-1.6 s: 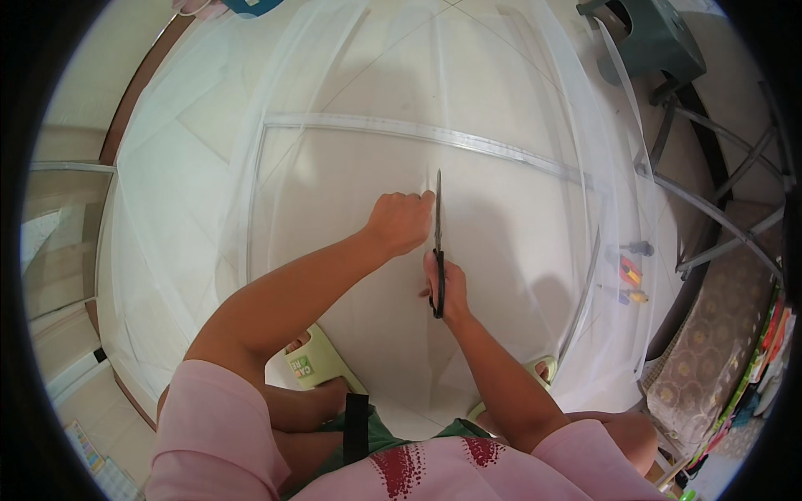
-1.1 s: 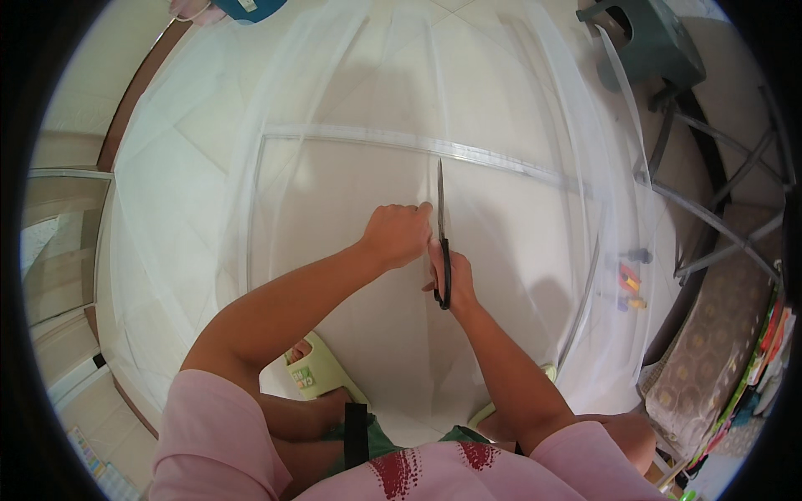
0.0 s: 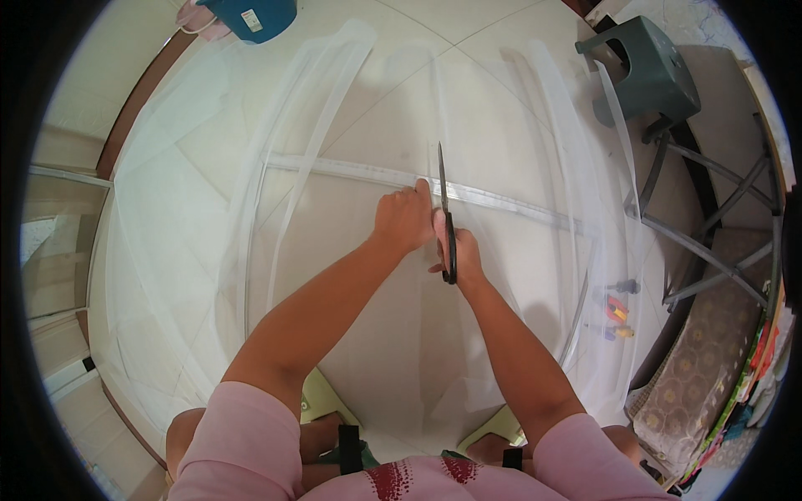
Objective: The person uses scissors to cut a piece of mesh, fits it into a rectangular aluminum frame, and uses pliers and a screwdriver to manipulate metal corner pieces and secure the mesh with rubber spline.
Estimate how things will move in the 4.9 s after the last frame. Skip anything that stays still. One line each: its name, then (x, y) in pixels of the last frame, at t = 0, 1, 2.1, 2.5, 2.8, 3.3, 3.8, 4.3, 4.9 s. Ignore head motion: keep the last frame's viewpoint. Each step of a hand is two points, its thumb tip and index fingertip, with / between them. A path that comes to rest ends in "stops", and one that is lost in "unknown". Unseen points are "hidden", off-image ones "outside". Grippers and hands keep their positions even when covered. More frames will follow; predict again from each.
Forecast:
black-handled scissors: (446, 213) (442, 128) (445, 156) (442, 149) (440, 147) (449, 151) (443, 153) (445, 155) (452, 145)
large white mesh sheet: (351, 244) (346, 222) (351, 193) (349, 177) (337, 180) (326, 182) (332, 183) stops
left hand: (431, 212)/(416, 202) (429, 122)/(413, 110) (466, 19)/(444, 16) outside outside outside outside outside outside
right hand: (436, 213)/(440, 250) (430, 120)/(434, 168) (431, 157)/(437, 200) (426, 151)/(433, 195) (423, 152)/(430, 194) (434, 161)/(445, 207) (424, 166)/(435, 206) (435, 161)/(431, 210) (438, 146)/(445, 201)

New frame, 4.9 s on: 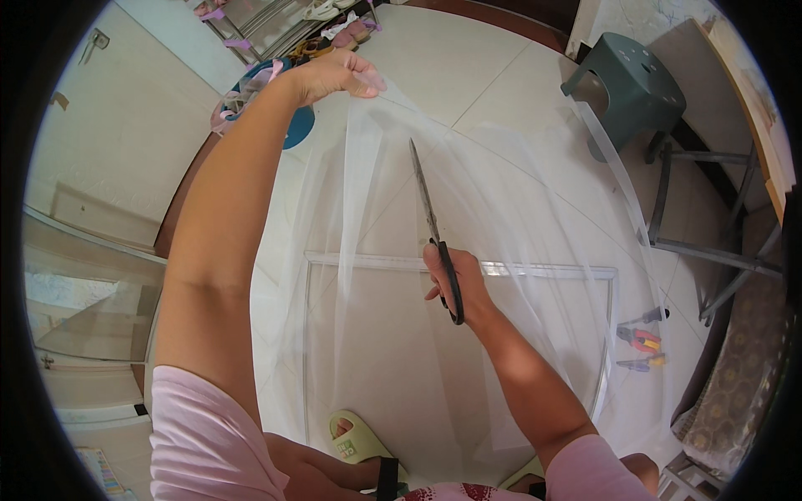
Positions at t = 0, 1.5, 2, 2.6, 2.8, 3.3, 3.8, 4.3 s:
black-handled scissors: (436, 239) (432, 74) (376, 272) (319, 358) (388, 366) (309, 394) hidden hidden
large white mesh sheet: (351, 282) (322, 279) (212, 331) (217, 337) (220, 346) (142, 335) hidden hidden
left hand: (375, 96)/(380, 88) (338, 99)/(342, 89) (284, 247)/(263, 210) (297, 418)/(302, 408) (311, 438)/(313, 419) (241, 426)/(232, 398) unknown
right hand: (422, 244)/(441, 281) (399, 62)/(426, 118) (332, 313)/(368, 308) (282, 388)/(308, 389) (357, 411)/(367, 404) (293, 413)/(298, 403) unknown

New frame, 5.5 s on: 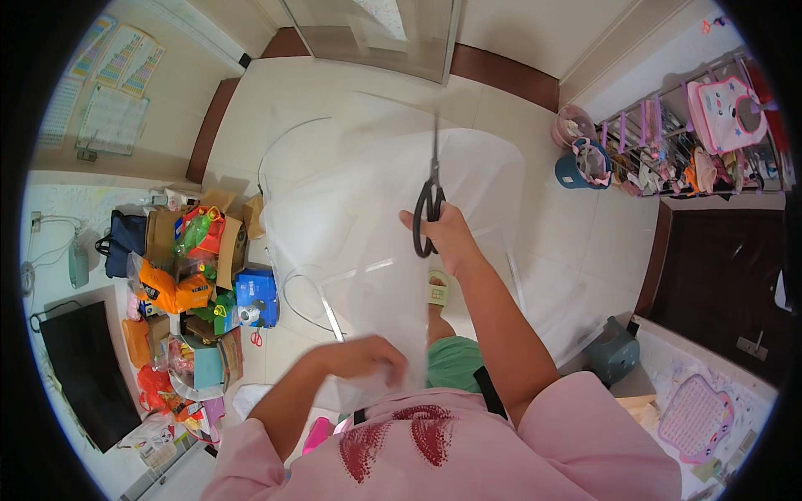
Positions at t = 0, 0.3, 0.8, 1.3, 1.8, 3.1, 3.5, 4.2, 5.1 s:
black-handled scissors: (432, 190) (389, 217) (160, 213) (239, 182) (329, 169) (430, 214) (562, 420) (572, 421) (581, 419)
large white mesh sheet: (388, 232) (328, 246) (192, 241) (188, 218) (173, 221) (278, 224) (527, 425) (578, 404) (577, 375)
left hand: (378, 374)/(390, 381) (315, 379)/(329, 386) (214, 337)/(201, 288) (147, 254)/(151, 244) (137, 326)/(137, 318) (362, 256)/(365, 209) (536, 423)/(563, 416) (567, 411)/(577, 402) (584, 380)/(601, 367)
right hand: (402, 215)/(417, 222) (361, 237)/(381, 250) (156, 241)/(164, 225) (233, 214)/(238, 207) (303, 163)/(314, 177) (391, 215)/(389, 240) (554, 414)/(535, 412) (559, 420)/(565, 424) (526, 401)/(529, 398)

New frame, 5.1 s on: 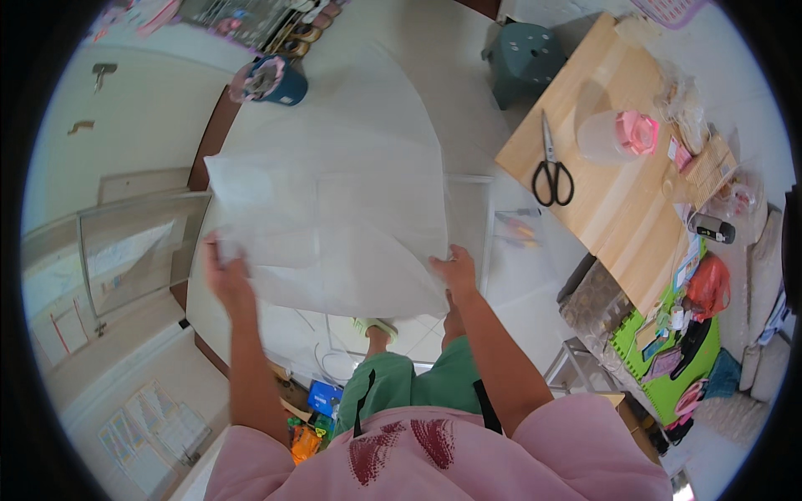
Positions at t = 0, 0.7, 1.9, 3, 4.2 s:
large white mesh sheet: (338, 207) (204, 331) (191, 327) (230, 337) (144, 408)
left hand: (236, 259)/(224, 233) (202, 385)/(190, 379) (251, 312)/(244, 275) (165, 342)/(166, 318) (87, 403)/(91, 399)
right hand: (429, 261)/(451, 244) (235, 285)/(245, 282) (125, 350)/(126, 364) (327, 324)/(332, 311) (201, 418)/(176, 392)

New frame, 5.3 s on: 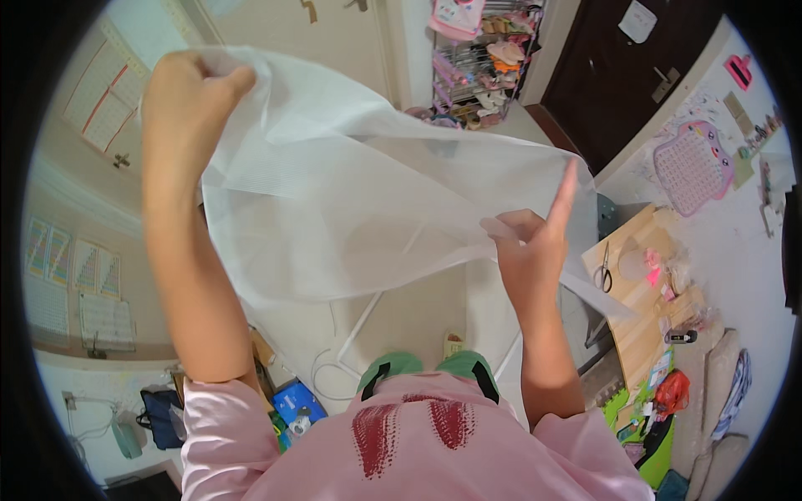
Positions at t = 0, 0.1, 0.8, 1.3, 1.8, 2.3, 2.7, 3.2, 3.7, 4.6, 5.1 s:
large white mesh sheet: (370, 194) (374, 190) (373, 230) (450, 268) (473, 280) (455, 287) (389, 287) (361, 319) (359, 322) (328, 325) (298, 302)
left hand: (254, 57)/(236, 60) (245, 67)/(238, 70) (298, 187)/(274, 85) (357, 213)/(357, 213) (443, 252)/(455, 217) (376, 311)/(411, 292) (314, 324)/(359, 293) (372, 410)/(394, 395) (437, 371)/(423, 357) (335, 298)/(342, 296) (255, 306)/(239, 278)
right hand: (496, 236)/(554, 185) (507, 223)/(573, 171) (465, 204)/(485, 210) (552, 254)/(576, 206) (512, 247)/(514, 241) (518, 223)/(508, 200) (505, 228)/(517, 190) (426, 321)/(416, 298) (447, 274)/(452, 266) (368, 304)/(350, 290) (316, 159)/(313, 155)

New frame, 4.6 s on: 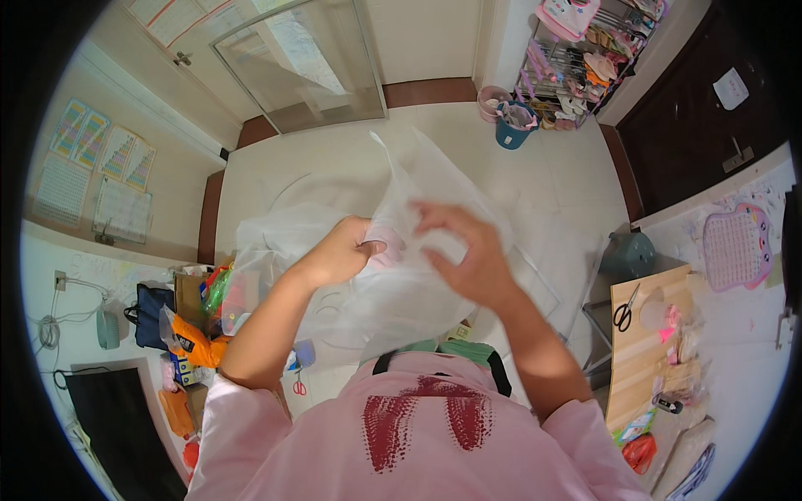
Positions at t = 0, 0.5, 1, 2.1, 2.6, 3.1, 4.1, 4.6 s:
large white mesh sheet: (370, 269) (350, 235) (396, 245) (474, 253) (420, 269) (473, 313) (397, 326) (387, 319)
left hand: (387, 243)/(394, 243) (296, 227)/(288, 193) (345, 304)/(351, 285) (345, 285)/(353, 299) (213, 255)/(213, 258) (375, 299)/(410, 292) (348, 367)/(346, 365) (343, 347)/(346, 344)
right hand: (425, 259)/(414, 239) (428, 91)/(427, 86) (601, 85)/(614, 78) (677, 128)/(673, 121) (697, 264)/(700, 266) (710, 227)/(704, 226) (402, 395)/(396, 389) (389, 391)/(380, 356)

